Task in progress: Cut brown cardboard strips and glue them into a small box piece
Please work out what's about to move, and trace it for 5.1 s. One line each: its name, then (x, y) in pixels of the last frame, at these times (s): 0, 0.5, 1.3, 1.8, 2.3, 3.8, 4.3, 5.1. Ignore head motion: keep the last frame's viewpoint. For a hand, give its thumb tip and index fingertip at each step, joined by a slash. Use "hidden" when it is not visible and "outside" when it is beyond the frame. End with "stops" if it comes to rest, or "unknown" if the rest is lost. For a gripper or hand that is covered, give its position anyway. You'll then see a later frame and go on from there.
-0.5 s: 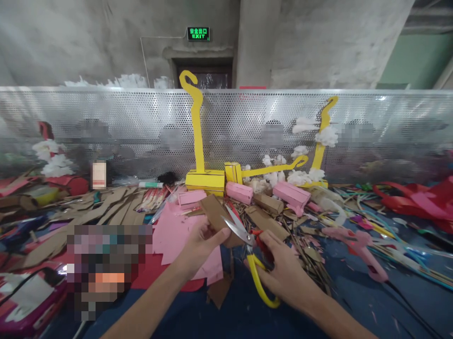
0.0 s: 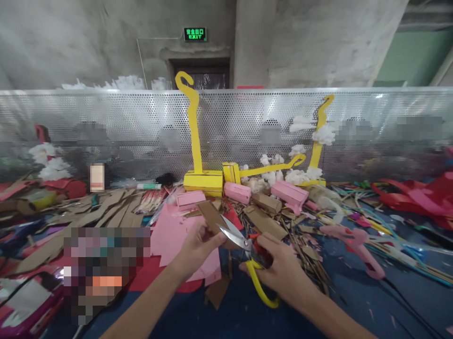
scissors with yellow and red handles: (251, 250) (252, 248) (245, 250) (245, 251) (245, 250) (260, 233) (258, 234) (253, 265)
flat brown cardboard piece: (216, 221) (216, 226) (217, 224) (216, 225) (215, 224) (215, 224) (219, 227) (229, 250)
left hand: (228, 233)/(228, 231) (229, 235)/(231, 233) (222, 229)/(223, 226) (224, 229)/(226, 232) (223, 229)/(225, 231) (220, 221)/(220, 218) (220, 220)/(221, 228) (231, 234)/(238, 245)
right hand: (246, 261)/(261, 260) (246, 256)/(264, 261) (248, 264)/(253, 260) (241, 273)/(257, 268) (243, 270)/(260, 269) (251, 238)/(254, 238) (248, 242)/(250, 239) (256, 248)/(256, 249)

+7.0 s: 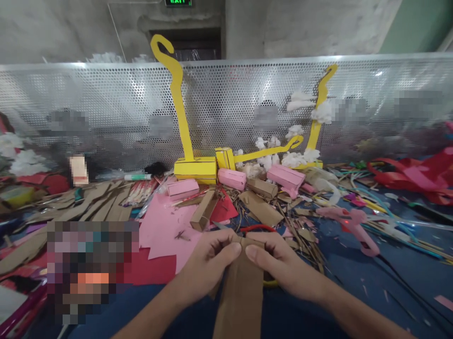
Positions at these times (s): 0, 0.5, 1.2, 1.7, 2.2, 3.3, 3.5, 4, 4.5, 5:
scissors with yellow and red handles: (265, 256) (265, 256) (265, 256) (265, 256) (265, 256) (265, 256) (265, 256) (265, 256) (245, 244) (249, 236)
flat brown cardboard piece: (241, 287) (237, 273) (241, 272) (240, 262) (244, 245) (237, 210) (238, 212) (235, 214) (205, 207) (198, 198)
left hand: (241, 244)/(230, 262) (243, 239)/(241, 248) (246, 242)/(250, 250) (243, 241)/(247, 247) (241, 237)/(243, 237) (241, 238)/(238, 235) (241, 242)/(240, 238) (239, 235)/(238, 228) (212, 207)/(210, 203) (210, 206)/(208, 208)
right hand: (246, 248)/(254, 267) (247, 238)/(261, 256) (249, 236)/(250, 246) (250, 231)/(249, 239) (256, 232)/(255, 237) (242, 237)/(243, 242) (242, 239)/(242, 246) (238, 244)/(238, 250) (265, 259)/(256, 250) (274, 254)/(259, 249)

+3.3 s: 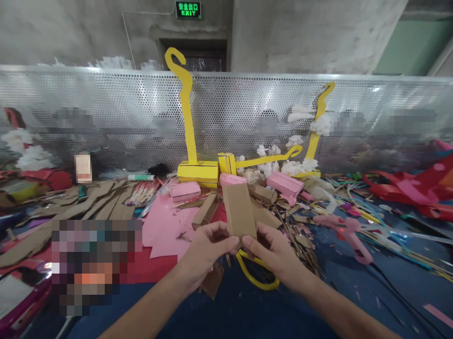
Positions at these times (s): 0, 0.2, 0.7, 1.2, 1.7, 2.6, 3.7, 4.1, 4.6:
scissors with yellow and red handles: (253, 269) (253, 269) (253, 269) (244, 246) (249, 240) (261, 225) (245, 241) stops
flat brown cardboard piece: (239, 213) (240, 214) (237, 217) (208, 209) (202, 200) (193, 192) (204, 195) stops
left hand: (243, 239)/(239, 237) (243, 243)/(241, 240) (240, 237)/(239, 230) (215, 208)/(213, 206) (213, 208)/(211, 209) (207, 203)/(205, 202) (221, 212)/(219, 220) (221, 213)/(221, 222) (221, 213)/(221, 216)
right hand: (243, 238)/(244, 244) (244, 240)/(243, 247) (239, 245)/(239, 251) (264, 262)/(255, 254) (272, 258)/(258, 253) (257, 230)/(260, 215) (237, 255)/(243, 244) (236, 256)/(246, 247) (232, 261)/(241, 247)

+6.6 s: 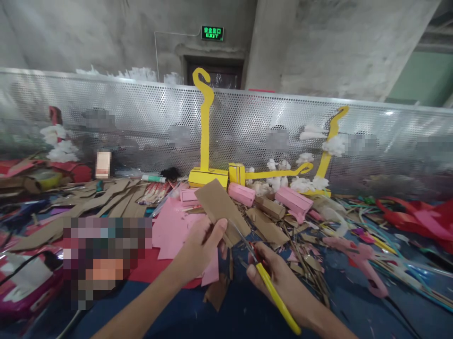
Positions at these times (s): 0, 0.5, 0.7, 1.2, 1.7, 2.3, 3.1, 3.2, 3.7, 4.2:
scissors with yellow and red handles: (257, 263) (251, 261) (249, 262) (248, 264) (248, 263) (251, 270) (251, 267) (252, 267) (246, 257) (248, 258)
flat brown cardboard piece: (222, 212) (222, 214) (221, 213) (222, 212) (220, 213) (220, 217) (220, 218) (221, 217) (218, 211) (179, 187)
left hand: (227, 220)/(226, 237) (226, 217)/(225, 233) (224, 217)/(224, 234) (223, 216)/(222, 235) (222, 217)/(223, 233) (222, 220)/(223, 241) (222, 218)/(221, 240) (222, 216)/(219, 240) (217, 211)/(217, 232) (183, 190)/(190, 198)
right hand: (242, 274)/(249, 266) (244, 287)/(244, 276) (243, 286)/(243, 273) (232, 291)/(240, 280) (236, 293)/(240, 253) (257, 300)/(251, 283) (244, 286)/(254, 286) (243, 286)/(252, 285) (235, 279)/(247, 277) (239, 271)/(252, 272)

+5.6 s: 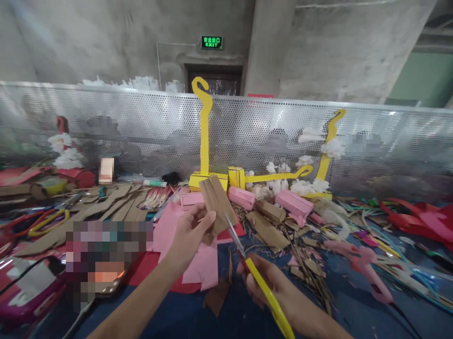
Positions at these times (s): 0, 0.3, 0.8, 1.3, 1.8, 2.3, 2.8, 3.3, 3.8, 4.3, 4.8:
scissors with yellow and red handles: (247, 260) (246, 264) (247, 269) (245, 271) (246, 269) (247, 268) (246, 267) (246, 267) (244, 255) (237, 259) (240, 267)
left hand: (214, 212)/(215, 206) (217, 215)/(221, 215) (220, 216)/(222, 220) (223, 219)/(222, 222) (221, 219)/(222, 222) (225, 224)/(227, 220) (226, 223)/(228, 217) (226, 224)/(227, 224) (220, 218)/(220, 222) (220, 218)/(221, 219) (223, 221)/(224, 219)
right hand: (247, 277)/(240, 275) (239, 286)/(241, 281) (233, 295)/(241, 287) (226, 302)/(240, 287) (228, 293)/(240, 287) (242, 301)/(234, 283) (231, 295)/(241, 290) (227, 292)/(241, 288) (241, 284)/(244, 260) (248, 314)/(227, 250) (242, 336)/(229, 254)

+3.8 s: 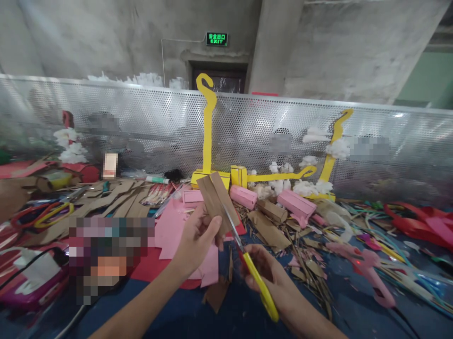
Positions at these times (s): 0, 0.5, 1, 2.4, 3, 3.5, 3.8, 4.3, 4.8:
scissors with yellow and red handles: (245, 253) (239, 257) (241, 266) (238, 269) (237, 268) (236, 266) (233, 263) (234, 266) (251, 256)
flat brown cardboard piece: (218, 204) (222, 205) (225, 207) (210, 213) (210, 214) (210, 214) (209, 212) (212, 212) (229, 230)
left hand: (222, 216)/(223, 220) (223, 216)/(223, 217) (225, 219)/(226, 217) (208, 207)/(213, 211) (209, 206)/(212, 212) (208, 205)/(213, 211) (206, 204)/(209, 207) (210, 206)/(213, 205) (230, 222)/(232, 229)
right hand: (242, 282)/(245, 259) (249, 312)/(228, 249) (242, 333)/(230, 252) (239, 326)/(228, 258) (237, 325)/(229, 263) (239, 322)/(229, 262) (238, 310)/(229, 256) (222, 312)/(231, 287) (249, 274)/(238, 265)

